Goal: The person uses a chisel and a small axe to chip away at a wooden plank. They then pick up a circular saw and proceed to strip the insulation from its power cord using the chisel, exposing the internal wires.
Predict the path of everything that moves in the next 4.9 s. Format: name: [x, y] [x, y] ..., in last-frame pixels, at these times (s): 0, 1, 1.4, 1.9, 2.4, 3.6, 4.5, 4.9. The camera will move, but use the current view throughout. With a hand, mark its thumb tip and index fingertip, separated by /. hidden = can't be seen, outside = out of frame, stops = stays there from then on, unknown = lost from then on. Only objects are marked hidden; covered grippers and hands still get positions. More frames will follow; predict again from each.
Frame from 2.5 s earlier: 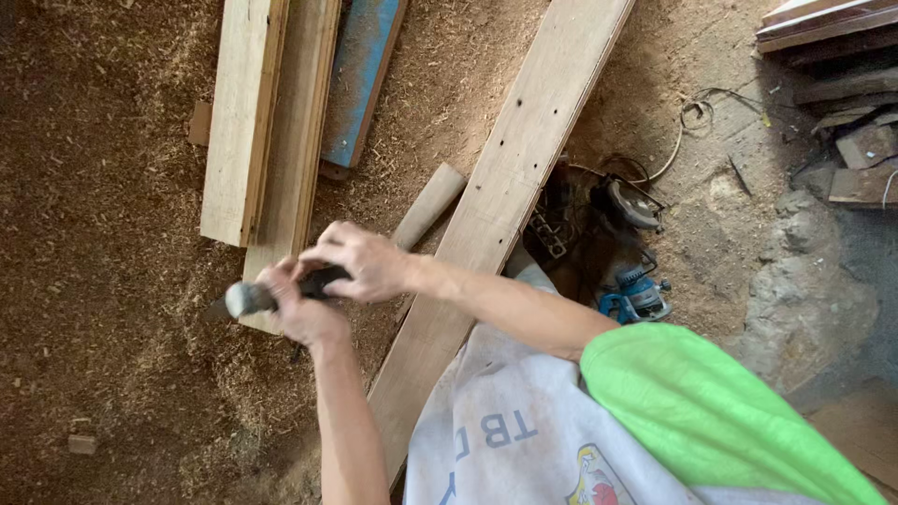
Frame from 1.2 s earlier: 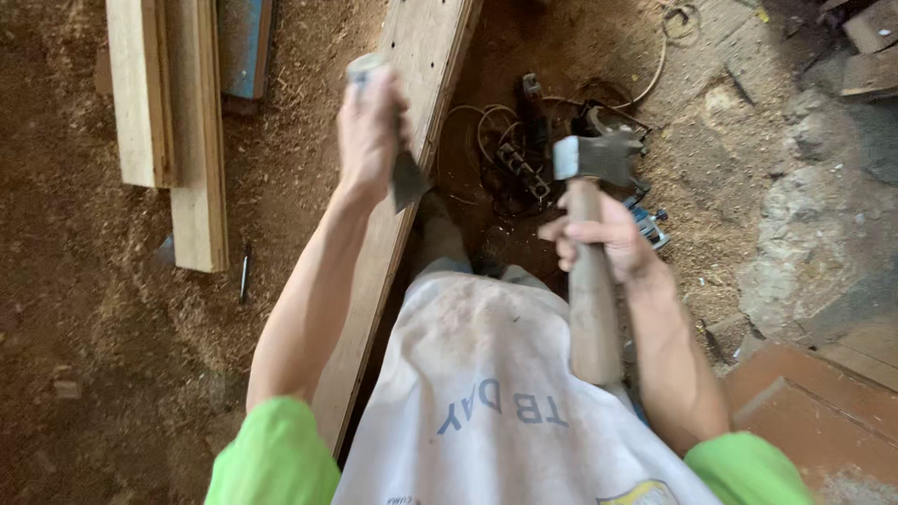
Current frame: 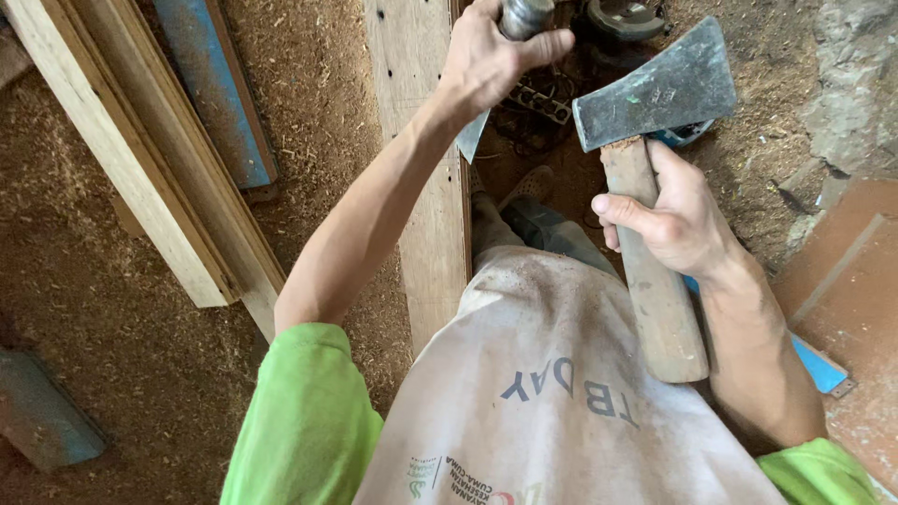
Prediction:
wide steel chisel: [498, 77] [499, 82] [493, 89] [496, 93] [489, 91] [449, 147] stops
small axe with wooden handle: [647, 210] [679, 137] [628, 130] [611, 124] [613, 151] [607, 169] [590, 205] [594, 184]
left hand: [569, 53]/[543, 21] [546, 59]/[530, 47] [528, 66]/[523, 60] [532, 70]/[530, 44] [533, 63]/[528, 39] [488, 116]/[471, 97] stops
right hand: [599, 201]/[606, 174] [630, 103]/[652, 52] [568, 76]/[589, 20] [559, 78]/[568, 8] [562, 114]/[575, 84] [560, 145]/[561, 129] [537, 184]/[542, 169] [528, 159]/[531, 133]

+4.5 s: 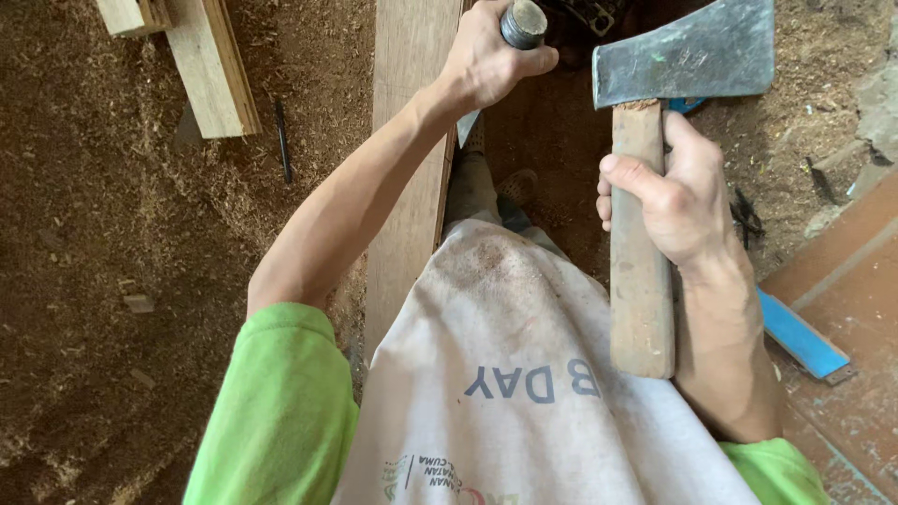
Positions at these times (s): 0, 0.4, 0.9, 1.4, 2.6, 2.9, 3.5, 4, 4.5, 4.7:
wide steel chisel: [494, 79] [498, 84] [494, 84] [498, 87] [501, 96] [502, 122] [491, 172] [649, 240] [661, 90] outside
small axe with wooden handle: [641, 196] [660, 178] [598, 147] [627, 154] [650, 167] [603, 180] [625, 300] [650, 282] [671, 142] [683, 33]
long wooden plank with nail holes: [417, 63] [417, 63] [417, 63] [417, 63] [417, 63] [417, 63] [417, 63] [417, 63] outside outside
left hand: [551, 59]/[532, 34] [559, 61]/[542, 32] [554, 66]/[548, 30] [550, 70]/[546, 46] [548, 86]/[541, 61] [558, 115]/[556, 88] [533, 148]/[509, 150] [637, 320]/[650, 229] [439, 62]/outside [455, 96]/outside
right hand: [610, 159]/[617, 143] [627, 128]/[636, 96] [536, 81]/[572, 39] [587, 105]/[611, 71] [617, 123]/[633, 97] [565, 134]/[591, 109] [621, 254]/[600, 244] [692, 226]/[669, 228] [694, 78]/[666, 87] outside

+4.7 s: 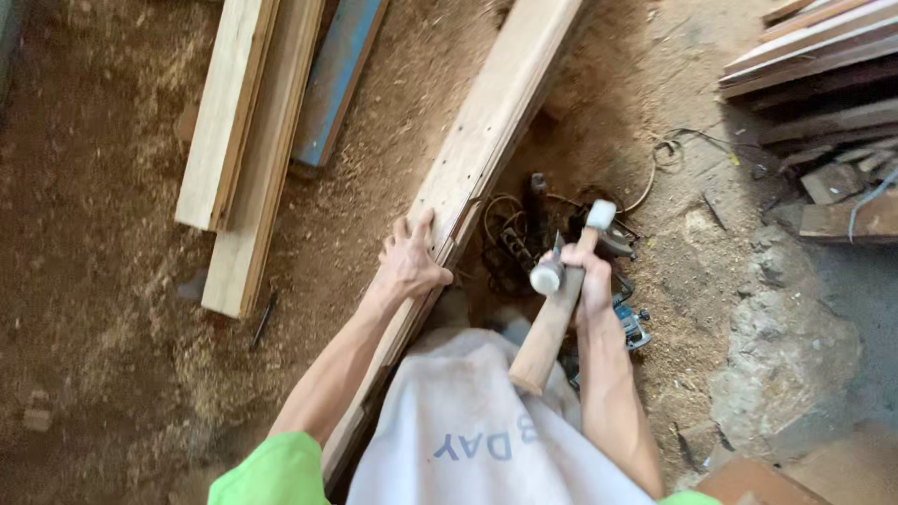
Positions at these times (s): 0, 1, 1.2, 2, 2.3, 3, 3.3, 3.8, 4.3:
wide steel chisel: [550, 268] [529, 93] [522, 91] [482, 90] [448, 118] [469, 101] [469, 103] [485, 115] [476, 123]
small axe with wooden handle: [563, 295] [559, 83] [548, 76] [531, 85] [545, 46] [556, 12] [549, 15] [511, 47] [511, 52]
long wooden plank with nail holes: [439, 210] [509, 197] [507, 182] [521, 146] stops
left hand: [443, 280]/[427, 211] [527, 181]/[483, 201] [521, 167]/[481, 194] [501, 73]/[464, 69] [417, 110]/[417, 106] [468, 68]/[466, 82] [473, 75]/[472, 85] [491, 91]/[481, 88] [466, 102]/[469, 95]
right hand: [568, 255]/[563, 259] [520, 68]/[518, 69] [512, 67]/[509, 70] [473, 80]/[481, 107] [505, 45]/[501, 58] [542, 40]/[514, 24] [540, 41]/[508, 23] [502, 70]/[474, 49] [507, 74]/[476, 50]

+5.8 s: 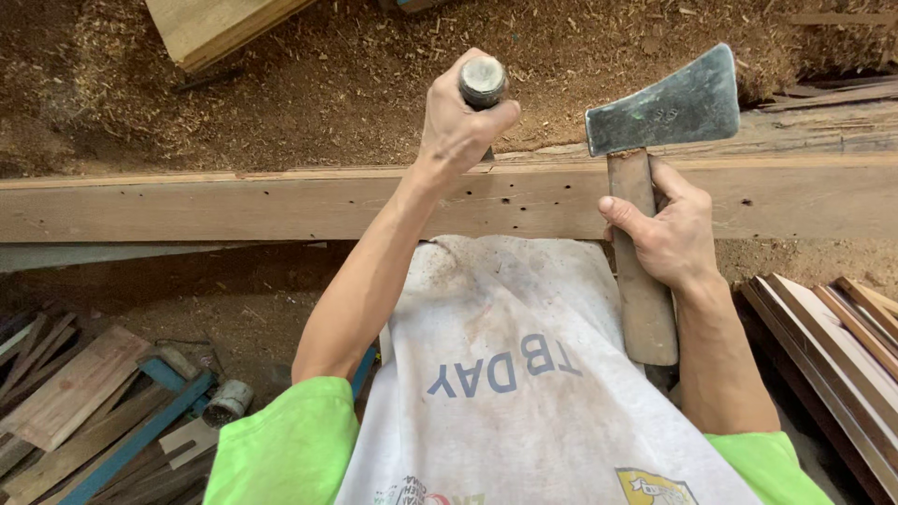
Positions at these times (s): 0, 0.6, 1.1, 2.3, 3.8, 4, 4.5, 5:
wide steel chisel: [481, 107] [485, 109] [493, 118] [503, 115] [515, 118] [425, 143] [464, 77] [474, 103]
small axe with wooden handle: [638, 217] [630, 208] [632, 179] [637, 102] [633, 155] [670, 175] [628, 221] [619, 242]
left hand: [512, 103]/[498, 92] [547, 83]/[517, 75] [557, 79]/[525, 70] [564, 93]/[533, 83] [555, 102]/[533, 95] [444, 76]/[439, 83] [510, 42]/[494, 22] [499, 74]/[511, 72]
right hand: [604, 200]/[616, 177] [592, 187]/[607, 167] [602, 148]/[614, 141] [556, 45]/[570, 14] [582, 119]/[593, 94] [625, 127]/[633, 105] [594, 182]/[601, 170] [588, 204]/[598, 189]

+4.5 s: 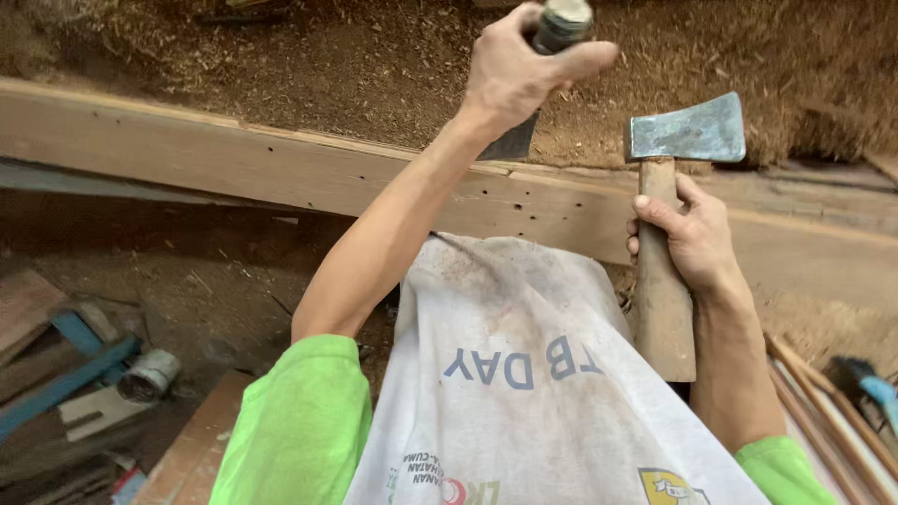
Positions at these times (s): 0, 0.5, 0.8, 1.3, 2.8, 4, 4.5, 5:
wide steel chisel: [535, 81] [533, 109] [540, 109] [538, 128] [502, 81] [452, 138] [567, 139] [636, 151]
small axe with wooden handle: [662, 238] [663, 254] [672, 237] [676, 199] [631, 250] [603, 210] [638, 218] [609, 181]
long wooden plank with nail holes: [481, 199] [481, 199] [481, 199] [481, 199] [481, 199] [481, 199] [481, 199] [482, 152]
left hand: [596, 56]/[568, 37] [573, 84]/[566, 87] [599, 113]/[569, 103] [588, 134]/[561, 125] [528, 80]/[523, 60] [494, 151]/[497, 130] [589, 184]/[602, 181] [391, 195]/[430, 115]
right hand: [638, 198]/[641, 190] [637, 217]/[643, 205] [637, 210]/[648, 188] [619, 205]/[659, 158] [594, 244]/[625, 202] [576, 201]/[591, 185] [638, 170]/[607, 163] [629, 136]/[620, 139]

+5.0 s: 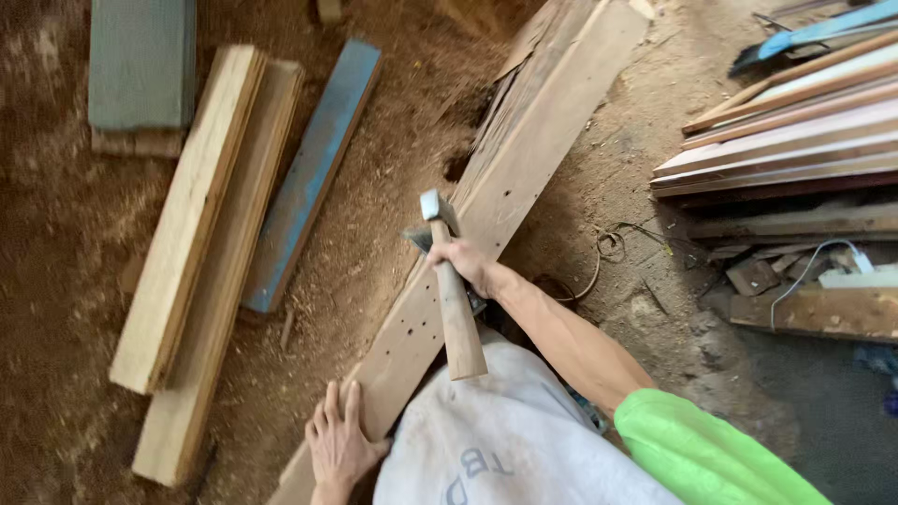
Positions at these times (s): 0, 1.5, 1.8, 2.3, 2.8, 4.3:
wide steel chisel: [442, 258] [435, 239] [405, 245] [212, 429] [91, 463] hidden
small axe with wooden handle: [452, 283] [457, 242] [394, 255] [248, 434] [54, 491] hidden
long wooden plank with nail holes: [400, 351] [418, 346] [416, 349] [374, 422] [281, 249] [281, 249]
dark pencil: [219, 456] [219, 456] [219, 456] [208, 456] [198, 456] [388, 406]
left hand: [388, 439]/[352, 374] [421, 419]/[390, 356] [427, 416]/[374, 362] [340, 474]/[310, 465] [329, 493]/[299, 465] [348, 431]/[321, 385]
right hand: [427, 261]/[431, 263] [429, 217]/[432, 231] [373, 235]/[382, 230] [209, 445]/[226, 433] [140, 471]/[159, 445] [395, 409]/[395, 403]

